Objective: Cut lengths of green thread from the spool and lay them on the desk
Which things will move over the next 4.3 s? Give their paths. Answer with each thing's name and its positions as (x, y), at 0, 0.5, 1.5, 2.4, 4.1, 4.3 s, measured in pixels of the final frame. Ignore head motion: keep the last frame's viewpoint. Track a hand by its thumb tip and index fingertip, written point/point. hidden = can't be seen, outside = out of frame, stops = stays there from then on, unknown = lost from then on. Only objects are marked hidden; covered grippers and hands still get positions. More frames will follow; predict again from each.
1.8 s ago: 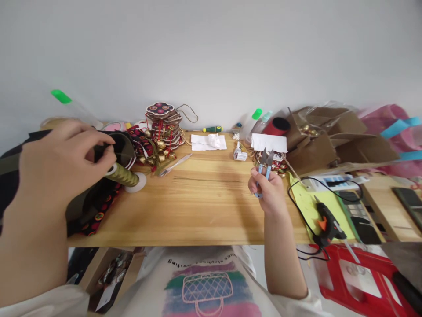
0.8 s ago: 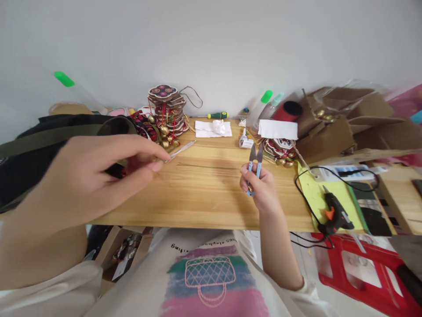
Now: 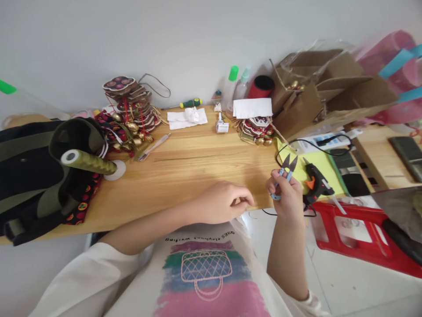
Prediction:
blue-handled thread snips: (285, 174) (253, 178) (186, 187) (183, 187) (285, 152) (291, 146)
length of green thread: hidden hidden hidden hidden (26, 139) (14, 126)
left hand: (243, 203)/(253, 209) (183, 188)/(180, 186) (92, 192)/(89, 193) (91, 197)/(95, 194) (33, 146)/(23, 131) (26, 123)/(21, 111)
right hand: (272, 171)/(274, 176) (242, 177)/(243, 183) (176, 189)/(169, 197) (173, 193)/(167, 199) (272, 154)/(272, 159) (275, 148)/(276, 152)

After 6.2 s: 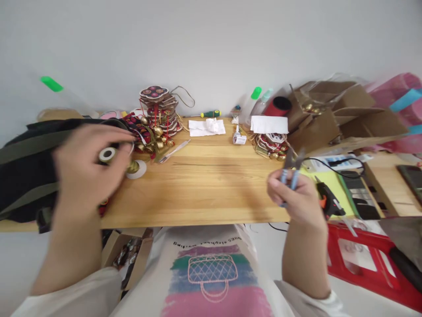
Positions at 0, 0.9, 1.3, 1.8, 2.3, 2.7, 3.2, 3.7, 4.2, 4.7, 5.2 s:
blue-handled thread snips: (290, 174) (249, 175) (250, 176) (264, 175) (285, 174) (279, 173) (277, 171) (278, 171) (283, 169) (285, 174) (284, 175)
length of green thread: hidden (229, 181) (228, 185) (231, 187) (216, 176) stops
left hand: (152, 157)/(155, 152) (229, 183)/(225, 185) (229, 186)/(222, 191) (218, 189)/(212, 196) (167, 178)/(162, 181) (163, 177)/(160, 179) stops
right hand: (270, 180)/(272, 185) (232, 178)/(230, 183) (230, 186)/(229, 183) (246, 181)/(249, 186) (270, 177)/(272, 181) (266, 176)/(268, 180) (267, 177)/(268, 180) (266, 176)/(267, 179) (271, 174)/(271, 180) (273, 174)/(273, 177) (287, 166)/(275, 176)

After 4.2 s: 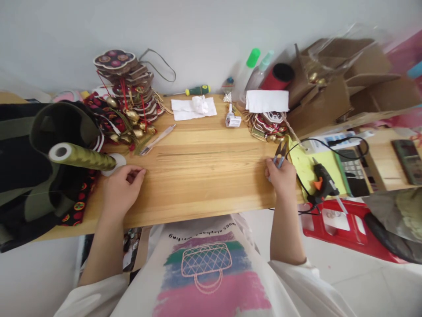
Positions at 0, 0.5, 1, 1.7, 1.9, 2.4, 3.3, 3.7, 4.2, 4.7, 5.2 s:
blue-handled thread snips: (281, 153) (284, 159) (283, 161) (180, 191) (172, 189) (165, 185) stops
right hand: (268, 160)/(267, 166) (270, 159)/(270, 163) (286, 151)/(272, 161) (170, 181)/(176, 198) (163, 179)/(167, 193) (159, 175)/(161, 191) (159, 177)/(161, 194) (159, 177)/(162, 193) (158, 179)/(162, 195) stops

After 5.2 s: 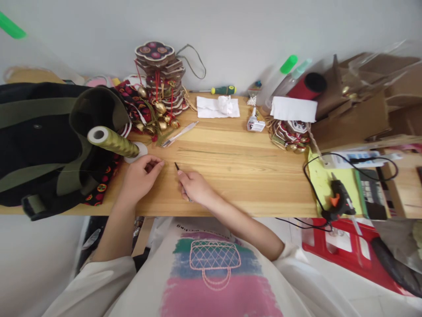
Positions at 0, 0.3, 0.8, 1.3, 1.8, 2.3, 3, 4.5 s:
left hand: (163, 164)/(161, 166) (163, 164)/(161, 166) (163, 164)/(161, 166) (159, 167)/(160, 163) (172, 164)/(173, 165) (170, 164)/(172, 167) (170, 165)/(173, 167) (160, 162)/(159, 162)

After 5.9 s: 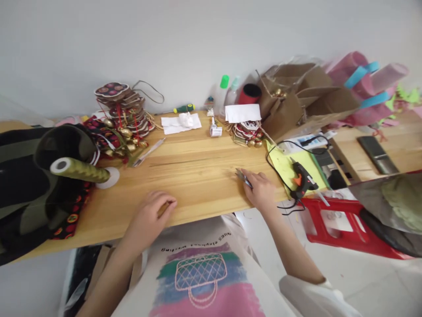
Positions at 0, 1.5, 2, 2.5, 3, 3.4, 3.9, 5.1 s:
blue-handled thread snips: (245, 179) (240, 177) (240, 176) (239, 175) (240, 173) (239, 171) (239, 168) (238, 166)
length of green thread: hidden (198, 170) (198, 170) (197, 169) (197, 167) (196, 165) (195, 161) (195, 160)
left hand: (174, 205)/(174, 208) (162, 192)/(164, 194) (161, 189)/(162, 192) (161, 189)/(163, 192) (160, 186)/(162, 189) (159, 185)/(162, 188) (158, 182)/(160, 184) (158, 178)/(160, 181)
right hand: (245, 180)/(239, 171) (244, 177)/(241, 166) (244, 177)/(241, 166) (244, 177)/(241, 165) (244, 175)/(241, 164) (244, 173)/(241, 163) (243, 171)/(242, 161) (243, 169)/(243, 158)

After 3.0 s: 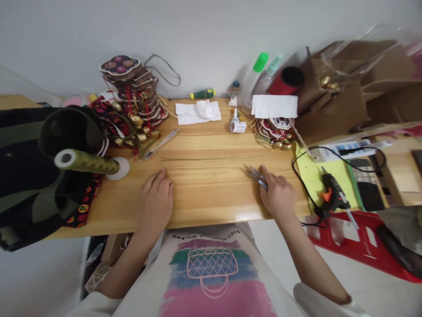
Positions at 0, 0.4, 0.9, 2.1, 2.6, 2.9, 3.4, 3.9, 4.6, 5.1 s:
blue-handled thread snips: (258, 178) (257, 175) (257, 172) (257, 169) (248, 176) (228, 173) (227, 172) (231, 182) (232, 194) (232, 194)
length of green thread: (212, 167) (212, 165) (211, 160) stops
left hand: (171, 185)/(172, 186) (169, 183)/(172, 185) (168, 179)/(171, 180) (169, 175)/(171, 177) (178, 178)/(181, 180) (205, 181)/(211, 182) (207, 179)/(211, 181) (209, 186)/(211, 190) (210, 198)/(211, 200) (211, 199)/(210, 202)
right hand: (263, 181)/(261, 167) (263, 179)/(261, 166) (263, 176)/(262, 164) (262, 174)/(263, 160) (253, 179)/(248, 166) (235, 179)/(228, 166) (233, 176)/(228, 163) (230, 186)/(221, 179) (215, 200)/(213, 196) (216, 197)/(218, 200)

